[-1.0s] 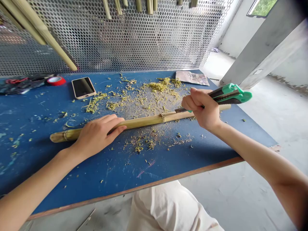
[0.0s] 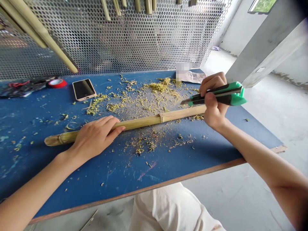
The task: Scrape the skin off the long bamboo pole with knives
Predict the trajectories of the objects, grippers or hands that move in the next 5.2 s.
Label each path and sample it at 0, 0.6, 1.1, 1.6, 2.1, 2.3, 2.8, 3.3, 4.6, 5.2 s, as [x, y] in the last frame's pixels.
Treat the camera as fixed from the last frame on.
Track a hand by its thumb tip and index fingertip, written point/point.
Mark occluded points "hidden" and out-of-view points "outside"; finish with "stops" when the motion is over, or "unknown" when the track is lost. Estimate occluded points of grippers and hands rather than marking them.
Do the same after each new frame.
long bamboo pole: [141, 122] [130, 118] stops
green and black utility knife: [215, 96] [201, 78] [198, 95] [187, 105] [188, 109] [187, 110] [187, 111] [186, 111] [187, 112] [193, 121]
left hand: [125, 129]/[119, 128] [122, 128]/[107, 127] [121, 127]/[107, 126] [119, 126]/[105, 122] [123, 127]/[107, 128] [122, 127]/[108, 127] [122, 127]/[109, 126] [122, 127]/[109, 125] stops
right hand: [207, 90]/[203, 98] [207, 67]/[191, 77] [195, 79]/[189, 87] [177, 107]/[180, 105] [176, 108]/[183, 111] [176, 110]/[182, 112] [176, 110]/[180, 112] [176, 110]/[179, 111] [177, 112]/[181, 112] [173, 110]/[180, 120]

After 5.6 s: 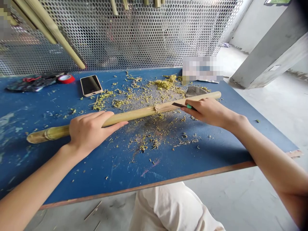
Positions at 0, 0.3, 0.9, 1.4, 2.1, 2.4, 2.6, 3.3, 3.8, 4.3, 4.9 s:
green and black utility knife: [194, 109] [193, 110] [193, 111] [197, 118] [194, 112] [194, 113] [194, 112] [194, 113] [196, 119] [198, 121] [195, 116]
right hand: [181, 108]/[188, 112] [181, 110]/[188, 113] [182, 109]/[188, 111] [180, 113]/[183, 116] [180, 109]/[190, 114] [181, 111]/[188, 115] [181, 110]/[188, 114] [180, 111]/[188, 115] [179, 112]/[184, 117] [177, 110]/[185, 118] [180, 110]/[185, 115]

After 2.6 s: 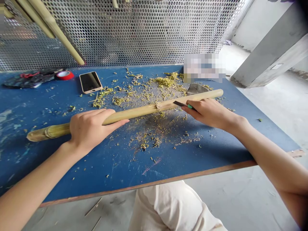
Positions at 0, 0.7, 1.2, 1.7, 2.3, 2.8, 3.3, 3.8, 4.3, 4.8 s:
green and black utility knife: [196, 110] [196, 111] [198, 117] [200, 120] [197, 114] [196, 115] [199, 118] [198, 112] stops
right hand: [182, 108]/[190, 112] [182, 109]/[189, 113] [181, 110]/[185, 115] [179, 108]/[186, 116] [182, 108]/[187, 113] [182, 109]/[188, 114] [179, 108]/[185, 116] [180, 107]/[187, 112] [181, 109]/[184, 113] [181, 108]/[183, 113]

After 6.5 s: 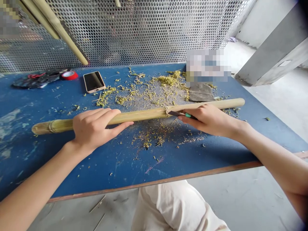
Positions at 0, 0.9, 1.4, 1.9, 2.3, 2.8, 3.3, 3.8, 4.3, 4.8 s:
green and black utility knife: [194, 118] [193, 119] [191, 119] [190, 118] [186, 121] [185, 116] [186, 117] [188, 114] [188, 118] [188, 114]
left hand: [130, 123]/[121, 117] [131, 126]/[124, 120] [131, 124]/[123, 120] [130, 121]/[122, 117] [131, 122]/[122, 120] [132, 123]/[120, 123] stops
right hand: [181, 117]/[178, 115] [180, 116]/[185, 117] [178, 116]/[183, 115] [178, 117]/[180, 111] [173, 122]/[178, 114] [176, 117]/[182, 118] [177, 119]/[183, 117] [181, 118]/[174, 107] [178, 123]/[171, 105] [180, 119]/[171, 107]

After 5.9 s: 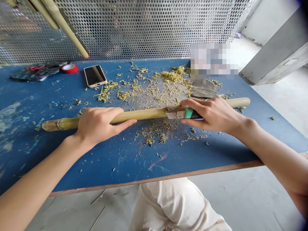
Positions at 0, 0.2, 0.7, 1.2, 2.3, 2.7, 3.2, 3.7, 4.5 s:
long bamboo pole: [147, 114] [147, 113] [147, 114] [149, 113] [148, 114] [148, 115] [151, 114] [153, 113] [155, 109]
green and black utility knife: [196, 115] [196, 115] [196, 113] [197, 112] [199, 111] [197, 112] [199, 110] [198, 112] [191, 109]
left hand: [133, 121]/[122, 120] [133, 121]/[122, 120] [133, 121]/[122, 119] [136, 121]/[122, 118] [137, 122]/[121, 120] [137, 123]/[122, 119] [136, 121]/[127, 118] [136, 120]/[127, 117] [143, 120]/[128, 116]
right hand: [183, 121]/[180, 106] [183, 121]/[183, 105] [183, 119]/[179, 107] [186, 117]/[178, 106] [188, 118]/[179, 107] [184, 118]/[178, 106] [187, 116]/[179, 107] [187, 118]/[181, 106] [180, 113]/[185, 106]

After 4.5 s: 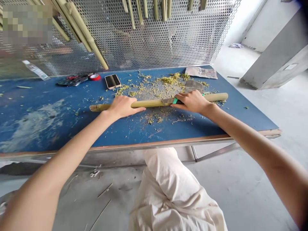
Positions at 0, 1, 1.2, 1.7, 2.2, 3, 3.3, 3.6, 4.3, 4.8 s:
green and black utility knife: [181, 101] [186, 93] [183, 97] [184, 99] [182, 99] [183, 99] [183, 99] [184, 100] [181, 95] [181, 99]
left hand: [146, 109]/[135, 108] [167, 105]/[156, 98] [166, 105]/[155, 101] [166, 105]/[152, 103] [166, 103]/[151, 105] [166, 103]/[152, 104] [166, 103]/[151, 104] [167, 102]/[151, 104] [166, 105]/[151, 102] [166, 104]/[149, 104]
right hand: [172, 104]/[178, 101] [174, 90]/[179, 92] [173, 91]/[179, 96] [170, 93]/[176, 98] [172, 94]/[177, 99] [173, 94]/[176, 99] [173, 94]/[177, 99] [174, 94]/[177, 99] [171, 94]/[175, 95] [168, 102]/[174, 98]

